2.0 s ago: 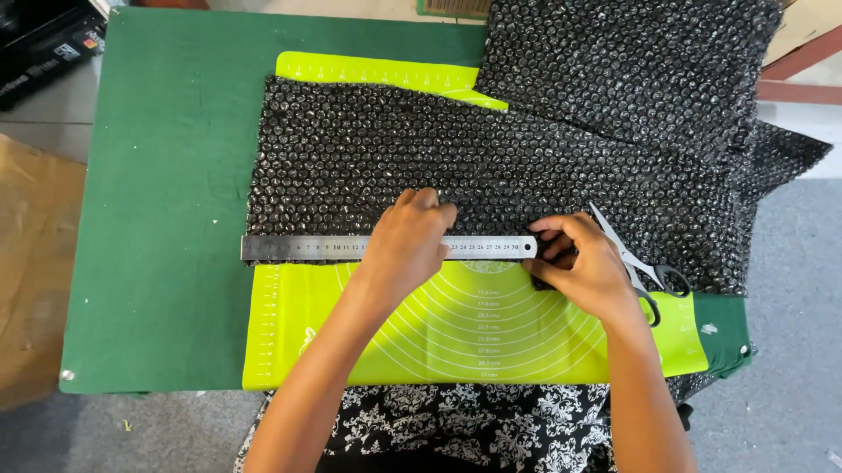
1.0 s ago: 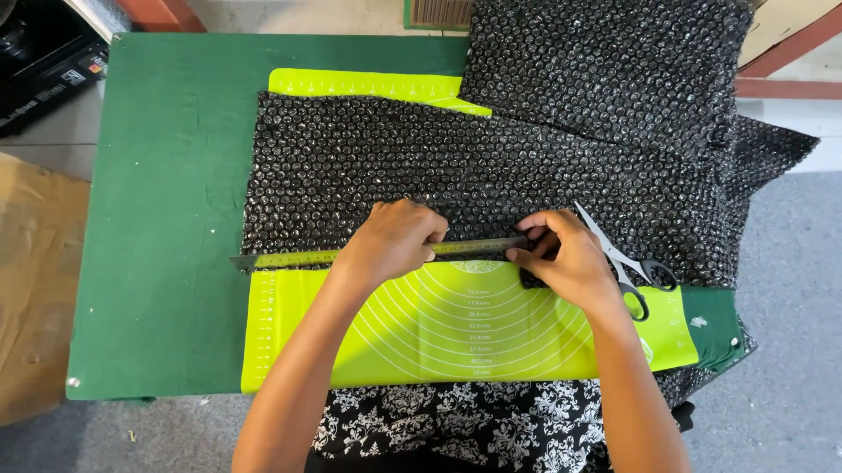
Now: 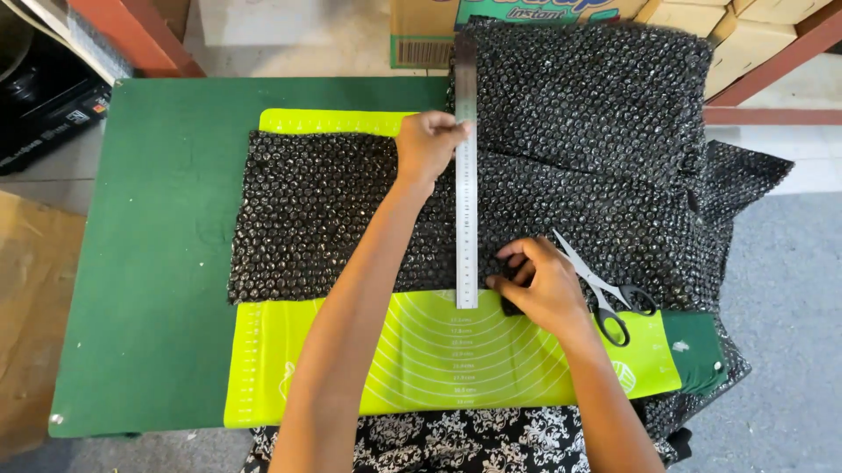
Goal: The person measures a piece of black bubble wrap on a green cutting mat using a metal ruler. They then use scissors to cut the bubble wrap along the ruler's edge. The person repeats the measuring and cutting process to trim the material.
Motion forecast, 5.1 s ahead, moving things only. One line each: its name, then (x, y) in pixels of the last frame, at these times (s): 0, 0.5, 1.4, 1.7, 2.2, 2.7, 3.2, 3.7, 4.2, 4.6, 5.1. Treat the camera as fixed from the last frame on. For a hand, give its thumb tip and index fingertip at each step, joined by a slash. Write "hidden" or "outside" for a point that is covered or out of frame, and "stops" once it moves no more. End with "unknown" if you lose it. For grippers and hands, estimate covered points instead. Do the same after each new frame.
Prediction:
left hand: (468, 127)/(458, 124) (455, 254)/(447, 200) (483, 291)/(479, 265) (481, 292)/(477, 267) (475, 297)/(470, 273) (476, 293)/(469, 273) (478, 295)/(471, 272) (479, 297)/(474, 273) (478, 295)/(474, 273) (480, 300)/(471, 270) (470, 287)/(476, 265)
right hand: (491, 283)/(501, 256) (490, 284)/(500, 255) (491, 283)/(502, 256) (490, 282)/(500, 256) (481, 179)/(491, 194) (473, 145)/(481, 144) (487, 145)/(492, 147) (490, 163)/(496, 156) (497, 158)/(496, 149) (561, 229)/(559, 218) (495, 278)/(491, 271)

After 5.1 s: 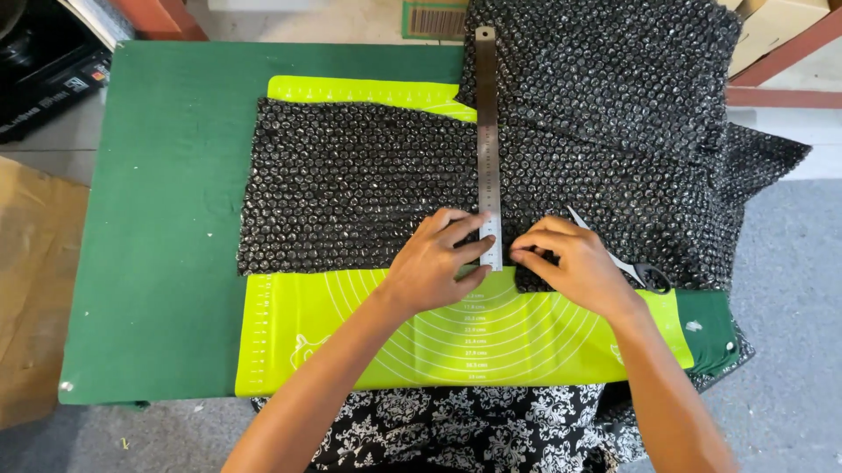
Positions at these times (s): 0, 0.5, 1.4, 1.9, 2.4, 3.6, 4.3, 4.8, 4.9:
black-handled scissors: (624, 267) (624, 267) (624, 267) (624, 267) (608, 262) (546, 229) (535, 245) (539, 247) (542, 256)
left hand: (489, 264)/(496, 241) (488, 267)/(483, 218) stops
right hand: (516, 255)/(512, 247) (507, 258)/(512, 250) (506, 261)/(512, 249) (520, 258)/(518, 252) (629, 296)/(628, 275) (528, 252)/(523, 232) (516, 280)/(519, 249) (542, 259)/(527, 260) (553, 269)/(528, 274)

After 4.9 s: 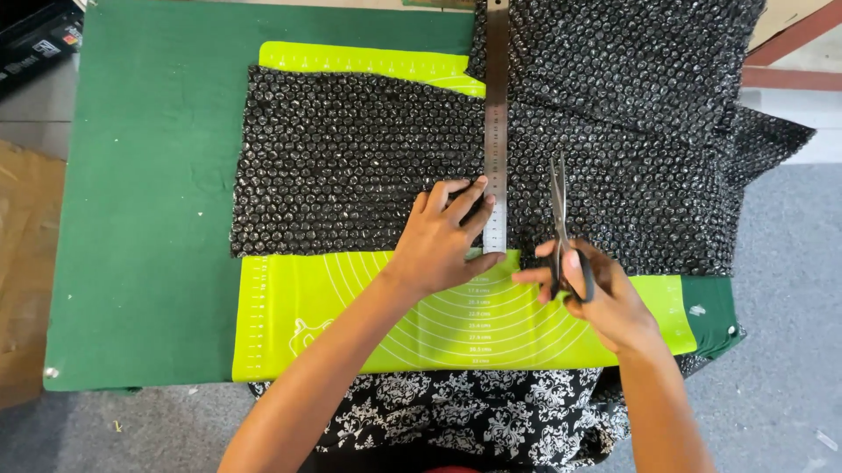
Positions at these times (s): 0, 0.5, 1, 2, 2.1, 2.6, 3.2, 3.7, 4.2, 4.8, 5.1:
black-handled scissors: (562, 236) (543, 321) (533, 310) (538, 320) (540, 323) (536, 327) (533, 329) (522, 315) (511, 301) stops
black bubble wrap sheet: (482, 169) (482, 169) (482, 169) (482, 169) (482, 169) (483, 176) (482, 175) (475, 170) (471, 168) stops
left hand: (496, 253)/(493, 201) (506, 259)/(490, 200) (501, 254)/(496, 219) (512, 216)/(523, 223) (547, 219)/(555, 223) (552, 244)/(560, 245) (556, 258)/(565, 249) (569, 243)/(573, 241) (573, 239)/(584, 238) (577, 218)/(565, 211) (470, 257)/(481, 249)
right hand: (564, 250)/(536, 256) (573, 342)/(526, 347) (548, 332)/(518, 338) (548, 345)/(517, 347) (546, 344)/(517, 346) (537, 345)/(516, 350) (535, 348)/(515, 352) (520, 329)/(504, 334) (503, 311)/(496, 320) (498, 316)/(501, 325) (501, 321)/(499, 326)

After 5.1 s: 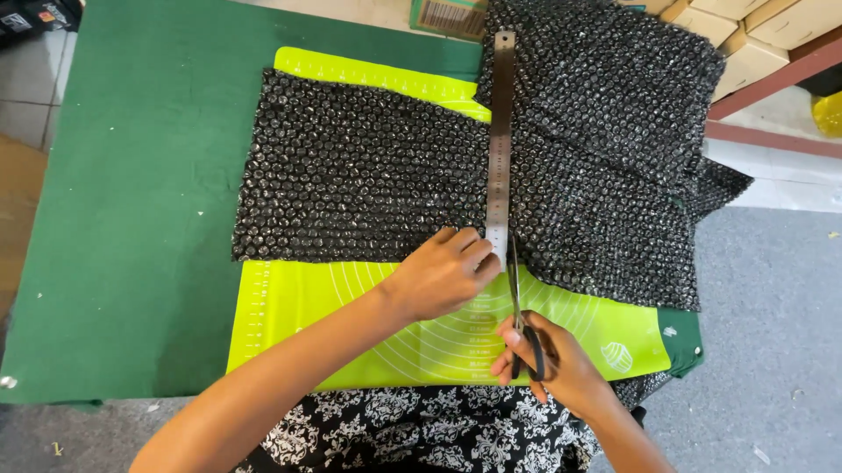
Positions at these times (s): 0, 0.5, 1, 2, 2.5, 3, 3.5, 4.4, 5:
metal ruler: (500, 148) (500, 148) (502, 150) (499, 150) (498, 149) (500, 150) (507, 154) (506, 99) (572, 63)
black bubble wrap sheet: (475, 188) (475, 191) (474, 189) (469, 189) (472, 188) (475, 190) (515, 203) stops
left hand: (475, 273)/(486, 265) (480, 271)/(477, 275) (475, 265)/(478, 260) (473, 258)/(477, 256) (472, 256)/(477, 256) (476, 252)/(477, 248) (516, 206)/(494, 203) (453, 173)/(436, 184) (511, 77)/(498, 85)
right hand: (504, 336)/(498, 342) (502, 342)/(501, 350) (496, 345)/(498, 347) (500, 331)/(494, 336) (500, 325)/(495, 333) (518, 331)/(502, 329) (524, 333)/(504, 338) (520, 341)/(503, 344) (521, 342)/(501, 340)

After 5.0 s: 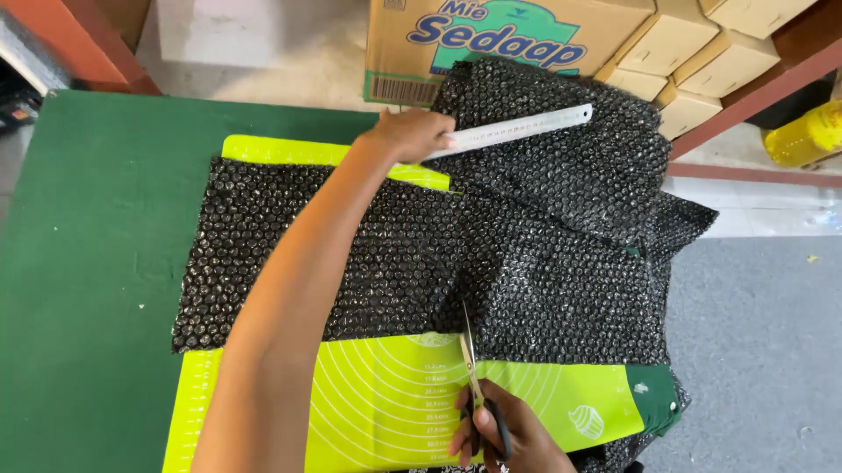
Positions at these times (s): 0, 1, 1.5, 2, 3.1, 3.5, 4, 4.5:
metal ruler: (500, 133) (481, 136) stops
black-handled scissors: (474, 381) (554, 282) (514, 281) (536, 301) (487, 410) (477, 377) (476, 369) (475, 368)
black bubble wrap sheet: (441, 260) (422, 263) (422, 261) (430, 268) (428, 268) (426, 270) (419, 273) (416, 272)
left hand: (451, 144)/(441, 151) (257, 179)/(238, 169) (419, 304)/(419, 310) (438, 334)/(432, 337) (447, 340)/(451, 335) (450, 341)/(453, 338) (451, 347)/(455, 344) (443, 342)/(444, 339)
right hand: (476, 410)/(460, 406) (556, 311)/(558, 284) (496, 313)/(518, 285) (525, 329)/(511, 311) (498, 440)/(468, 435) (482, 401)/(456, 399) (471, 391)/(461, 401) (468, 390)/(457, 397)

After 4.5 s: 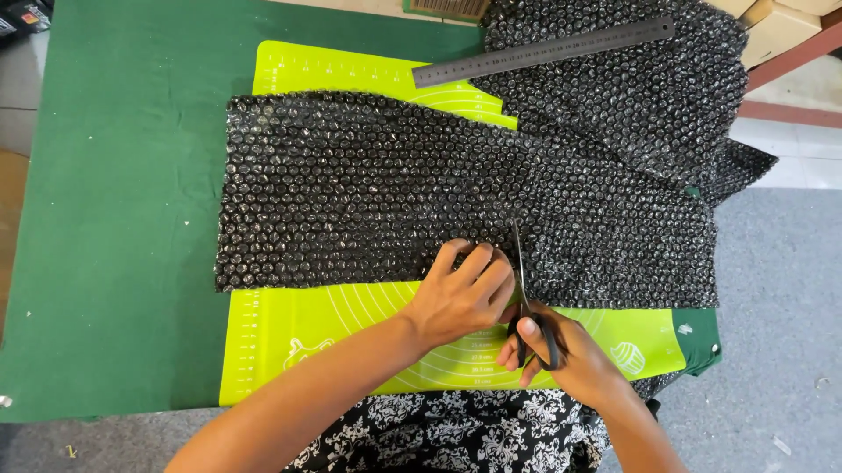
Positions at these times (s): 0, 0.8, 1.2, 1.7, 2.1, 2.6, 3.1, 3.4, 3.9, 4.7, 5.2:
black-handled scissors: (525, 302) (522, 305) (522, 306) (519, 305) (518, 303) (520, 288) (518, 277) (517, 279) (515, 282) (517, 272) (519, 254)
left hand: (500, 273)/(500, 270) (499, 273)/(502, 273) (499, 275)/(499, 275) (501, 275)/(499, 277) (504, 275)/(498, 278) (502, 275)/(501, 275) (502, 275)/(496, 283) (503, 277)/(495, 287) (501, 281)/(494, 289) (503, 282)/(495, 287) (510, 270)/(502, 276)
right hand: (520, 323)/(502, 331) (515, 325)/(504, 331) (512, 326)/(504, 334) (509, 324)/(504, 334) (510, 322)/(506, 339) (513, 308)/(506, 321) (508, 295)/(502, 312) (506, 297)/(500, 312) (504, 300)/(498, 311) (507, 293)/(498, 300) (508, 268)/(508, 290)

